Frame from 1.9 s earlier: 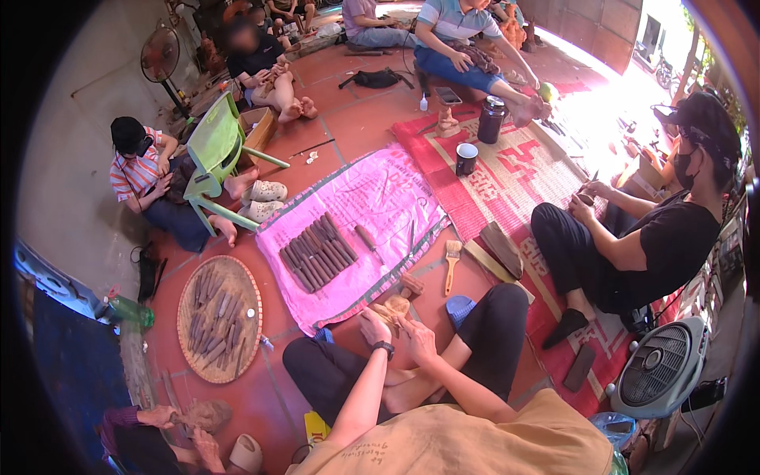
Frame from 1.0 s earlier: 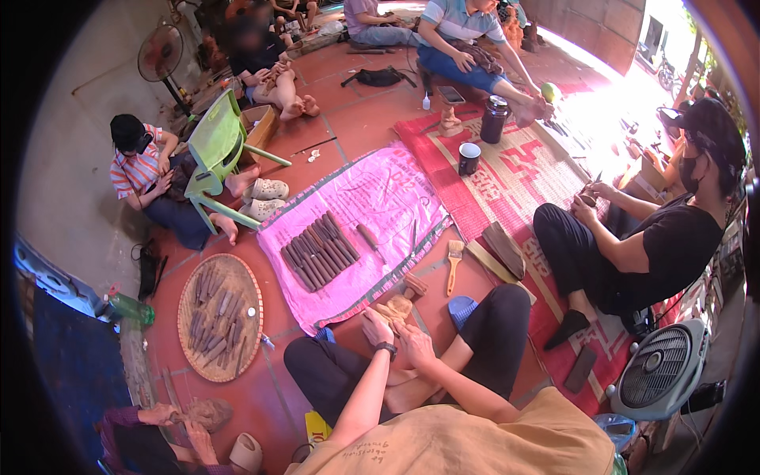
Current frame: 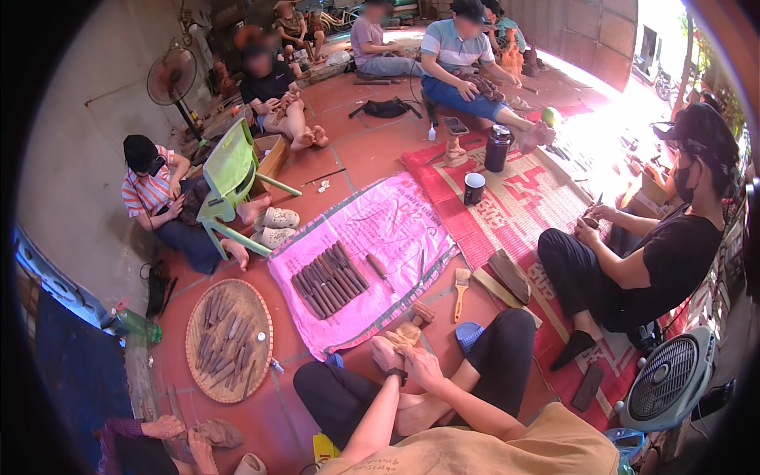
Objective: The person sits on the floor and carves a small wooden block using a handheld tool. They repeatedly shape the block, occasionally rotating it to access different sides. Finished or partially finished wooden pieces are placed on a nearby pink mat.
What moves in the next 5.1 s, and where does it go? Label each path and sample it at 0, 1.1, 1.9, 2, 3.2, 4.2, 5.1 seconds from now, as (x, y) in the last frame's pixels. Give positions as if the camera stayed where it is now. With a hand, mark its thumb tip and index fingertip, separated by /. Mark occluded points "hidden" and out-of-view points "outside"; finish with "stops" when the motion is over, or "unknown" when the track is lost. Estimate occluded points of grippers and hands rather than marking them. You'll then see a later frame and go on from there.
small carved wooden figurine: (407, 334) (409, 333) (411, 332) (410, 332) (411, 331) (411, 329) (423, 323)
left hand: (379, 338)/(385, 340) (375, 337)/(381, 332) (372, 336)/(385, 330) (373, 336)/(385, 331) (378, 336)/(392, 336) (383, 341)/(383, 334) (422, 348)/(416, 343)
right hand: (408, 359)/(402, 348) (403, 353)/(402, 348) (398, 351)/(397, 348) (397, 352)/(396, 348) (387, 343)/(387, 339) (387, 337)/(386, 335) (395, 333)/(390, 328)

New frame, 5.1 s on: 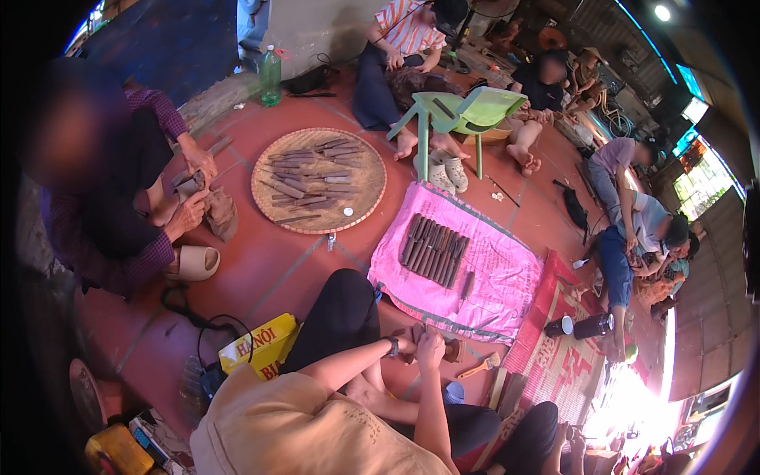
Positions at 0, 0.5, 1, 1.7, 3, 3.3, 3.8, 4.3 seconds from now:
left hand: (416, 359)/(415, 351) (410, 363)/(421, 341) (416, 359)/(420, 339) (412, 351)/(413, 335) stops
right hand: (427, 334)/(427, 326) (426, 338)/(427, 328) (425, 337)/(427, 329) (422, 337)/(424, 329) (417, 340)/(421, 330) (414, 333)/(417, 331) (411, 329)/(412, 330) (410, 328)/(411, 329)

